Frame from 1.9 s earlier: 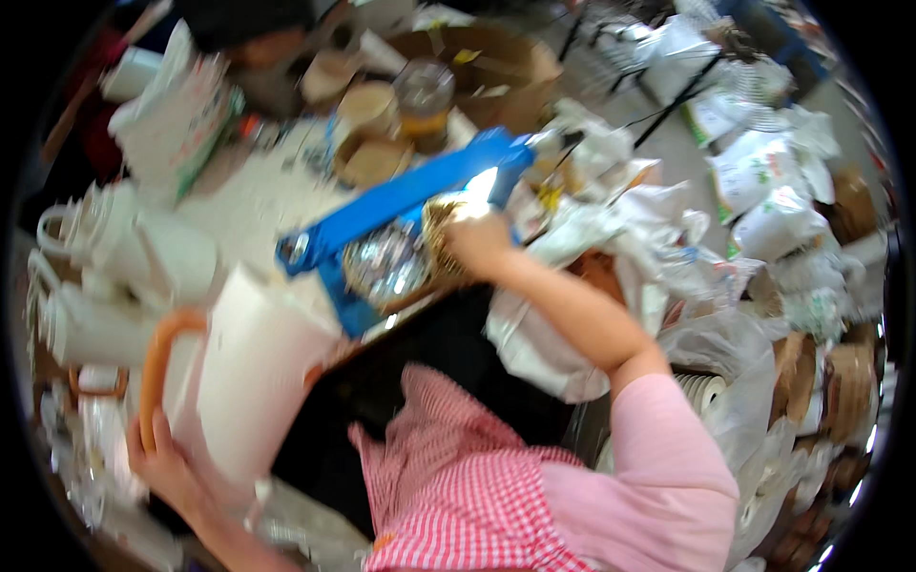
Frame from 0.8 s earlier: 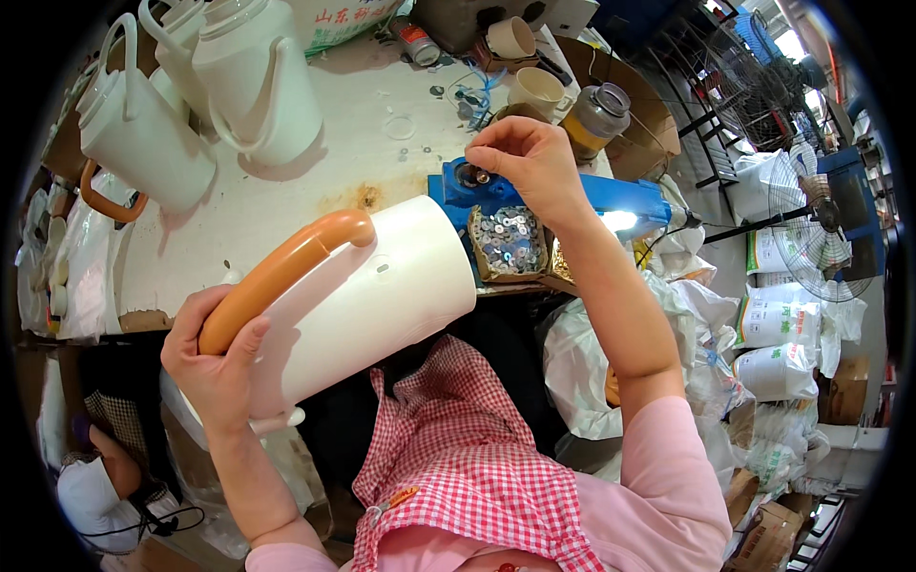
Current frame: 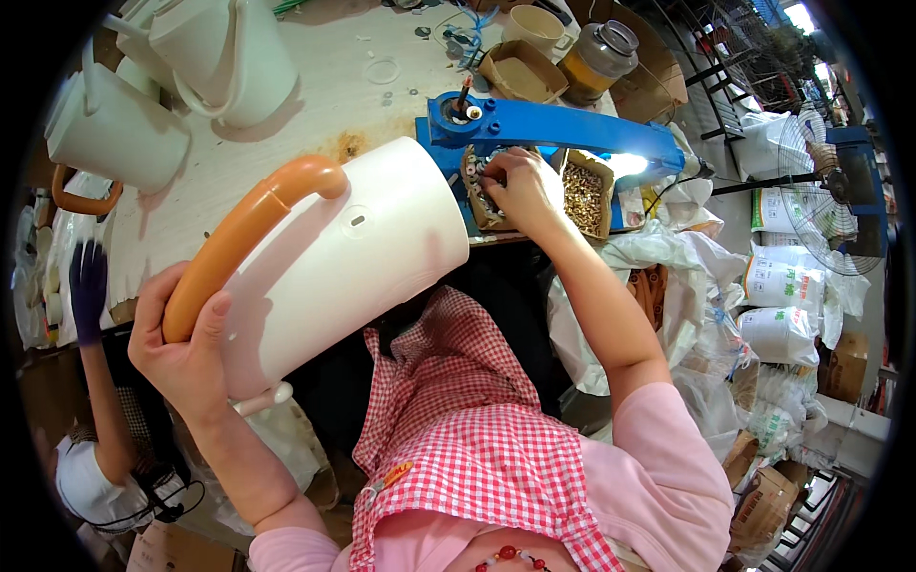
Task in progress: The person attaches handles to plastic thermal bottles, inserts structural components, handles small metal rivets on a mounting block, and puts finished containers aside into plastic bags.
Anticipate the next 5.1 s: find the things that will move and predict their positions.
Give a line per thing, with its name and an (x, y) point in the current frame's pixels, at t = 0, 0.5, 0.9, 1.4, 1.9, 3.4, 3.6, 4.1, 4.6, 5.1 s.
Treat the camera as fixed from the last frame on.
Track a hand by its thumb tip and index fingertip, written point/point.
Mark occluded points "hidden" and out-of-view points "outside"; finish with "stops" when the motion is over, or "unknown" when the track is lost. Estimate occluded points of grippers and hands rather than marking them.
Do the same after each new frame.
white thermos shell with orange handle: (336, 265) (338, 265) (330, 255) (362, 143) (409, 128) (426, 139) (425, 138) (425, 152) (302, 229) (474, 362)
small silver washer: hidden (485, 81) (466, 78) hidden hidden hidden hidden hidden hidden hidden
left hand: (224, 288)/(189, 268) (230, 290)/(194, 271) (220, 285)/(187, 266) (217, 124)/(189, 114) (311, 77)/(279, 67) (450, 80)/(403, 61) (448, 82)/(402, 63) (441, 62)/(415, 53) (221, 161)/(241, 98) (446, 327)/(441, 272)
right hand: (484, 179)/(493, 174) (499, 98)/(501, 86) (482, 100)/(486, 96) (503, 124)/(467, 112) (531, 125)/(499, 114) (509, 111)/(473, 112) (507, 111)/(472, 112) (488, 108)/(469, 122) (671, 345)/(674, 341) (631, 537)/(631, 545)

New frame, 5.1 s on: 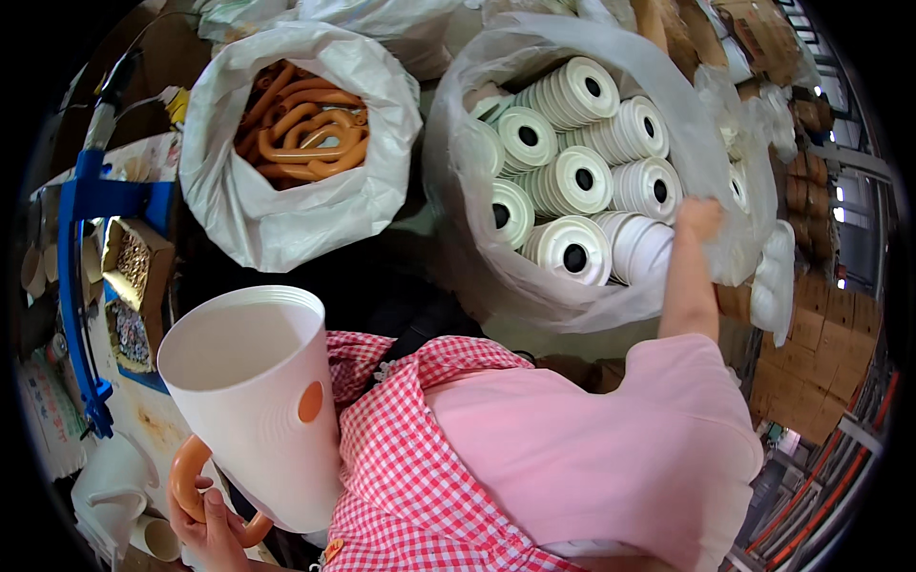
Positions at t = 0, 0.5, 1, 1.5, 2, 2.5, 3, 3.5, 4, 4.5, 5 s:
white thermos shell with orange handle: (269, 408) (222, 413) (226, 368) (180, 486) (194, 502) (211, 509) outside outside outside stops
white round thermos base: (655, 189) (655, 186) (584, 138) (166, 314) (164, 317) (149, 339) (129, 420) (238, 562) (220, 551) stops
translucent drinking bottle: (57, 223) (57, 223) (57, 223) (57, 223) (57, 223) (57, 223) (57, 223) (57, 223) (67, 206) hidden hidden
left hand: (197, 481)/(175, 455) (193, 492)/(191, 487) (221, 457)/(200, 438) (289, 471)/(256, 450) (304, 472)/(271, 464) (307, 457)/(277, 461) (303, 559)/(269, 555) outside (221, 556)/(205, 552) (242, 485)/(224, 489) (244, 482)/(238, 486)
right hand: (697, 197)/(707, 202) (638, 193)/(659, 180) (592, 126)/(589, 126) (237, 361)/(165, 316) (197, 362)/(157, 325) (156, 382)/(146, 347) (66, 316)/(101, 341) unknown

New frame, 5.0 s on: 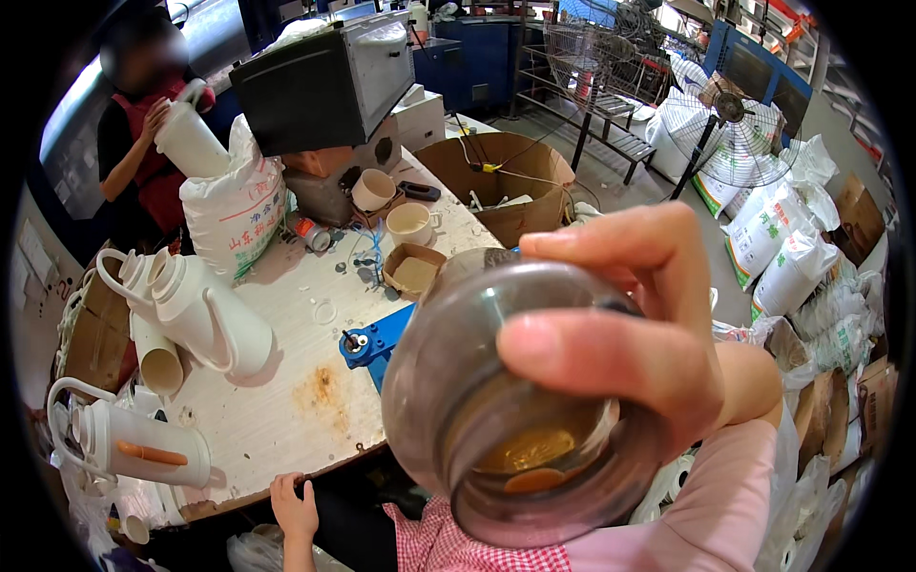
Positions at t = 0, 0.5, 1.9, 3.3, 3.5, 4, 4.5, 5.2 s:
translucent drinking bottle: (515, 393) (542, 430) (546, 453) (541, 460) (555, 457) (574, 404) (585, 394) (557, 365)
right hand: (485, 406)/(513, 348) (501, 571)/outside outside/(687, 549) unknown

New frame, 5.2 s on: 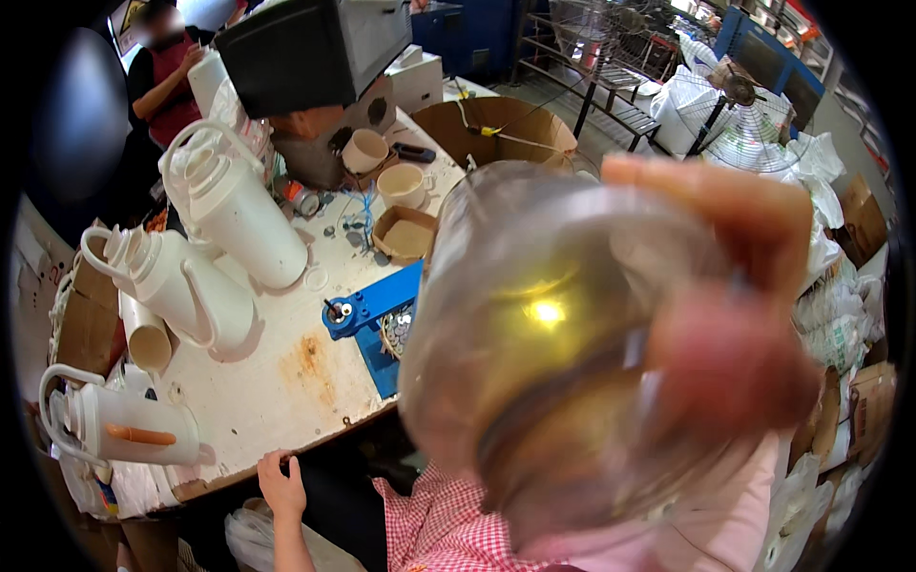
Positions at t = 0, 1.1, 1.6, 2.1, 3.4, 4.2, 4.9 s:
white thermos shell with carry loop: (193, 290) (193, 290) (170, 332) (371, 481) (423, 485) (417, 485) (407, 488)
translucent drinking bottle: (565, 350) (481, 184) (453, 186) stops
small brass rivet: hidden hidden hidden hidden hidden (369, 282) (331, 294)
left hand: (293, 460)/(288, 458) (203, 323)/(174, 301) (136, 330)/(131, 340) (346, 553)/(306, 542) (322, 526)/(324, 506) (339, 530)/(328, 504) (336, 528)/(325, 501)
right hand: (559, 373)/(697, 110) (483, 181)/(498, 143) (409, 401)/(392, 367) (458, 451)/(436, 449) (482, 311)/(484, 305) (383, 276)/(381, 269) (337, 286)/(338, 278)

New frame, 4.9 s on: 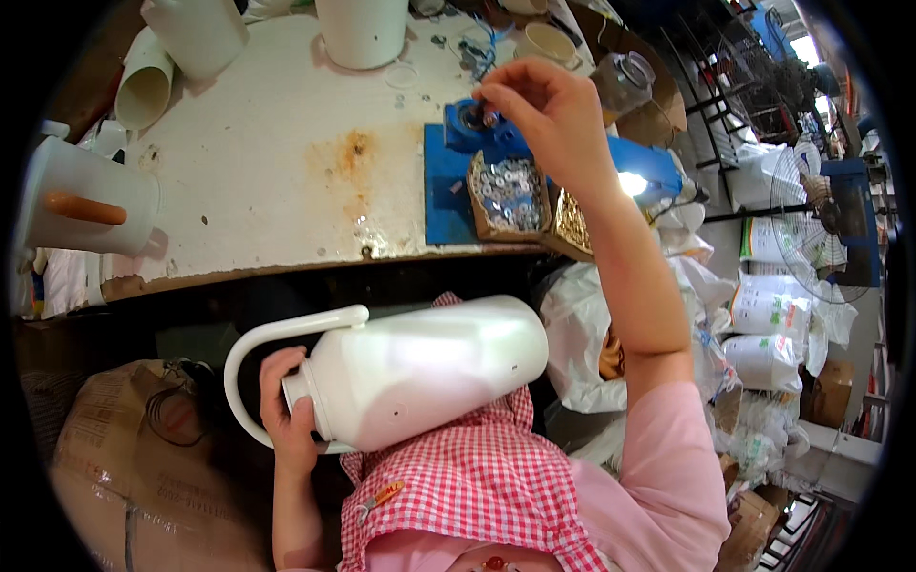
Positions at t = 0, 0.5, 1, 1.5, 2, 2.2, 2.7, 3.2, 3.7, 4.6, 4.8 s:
white thermos shell with carry loop: (422, 372) (425, 369) (424, 364) (418, 364) (305, 305) (298, 202) (523, 145) (529, 146) (539, 146) (521, 126) (521, 131)
small silver washer: hidden hidden (519, 178) (485, 85) hidden hidden hidden hidden hidden hidden hidden
left hand: (309, 400)/(299, 357) (309, 396)/(300, 358) (307, 389)/(300, 355) (302, 381)/(295, 354) (142, 394)/(153, 374) (128, 306)/(136, 283) (352, 94)/(366, 101) (365, 89)/(379, 100) (373, 66)/(371, 43) (447, 76)/(434, 47) (450, 75)/(435, 49)
right hand: (488, 92)/(489, 85) (497, 203)/(492, 192) (525, 182)/(520, 171) (500, 106)/(501, 96) (473, 261)/(452, 243) (424, 192)/(412, 159) (640, 195)/(639, 179) (639, 193)/(639, 180) (617, 181)/(612, 172) (618, 317)/(626, 306) (629, 320)/(636, 320)

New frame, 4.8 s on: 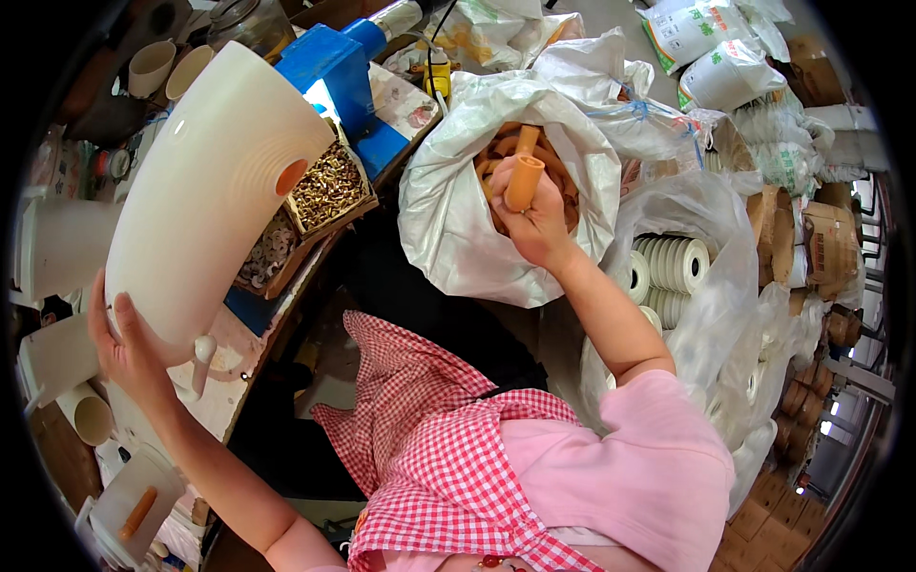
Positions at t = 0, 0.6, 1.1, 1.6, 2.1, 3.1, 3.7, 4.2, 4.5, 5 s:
white thermos shell with carry loop: (205, 197) (189, 227) (171, 286) (175, 276) (152, 291) (198, 220) (199, 216) (187, 471) (197, 484) (193, 426)
orange plastic handle: (524, 174) (304, 258) (136, 237) (114, 250) (119, 265) (117, 215) (93, 172) (123, 468) (147, 479) (148, 470)
left hand: (114, 292)/(104, 272) (142, 273)/(108, 260) (135, 271)/(109, 265) (144, 263)/(113, 251) (147, 274)/(110, 267) (136, 265)/(95, 256) (93, 214)/(91, 228) (142, 474)/(134, 480) (166, 484)/(162, 485) (177, 503)/(172, 504)
right hand: (500, 193)/(501, 190) (230, 201)/(228, 190) (91, 248)/(113, 231) (96, 262)/(101, 230) (107, 270)/(103, 244) (284, 24)/(310, 16) (340, 25)/(348, 14) (353, 146)/(356, 135) (341, 145)/(347, 131) (263, 208)/(259, 195)

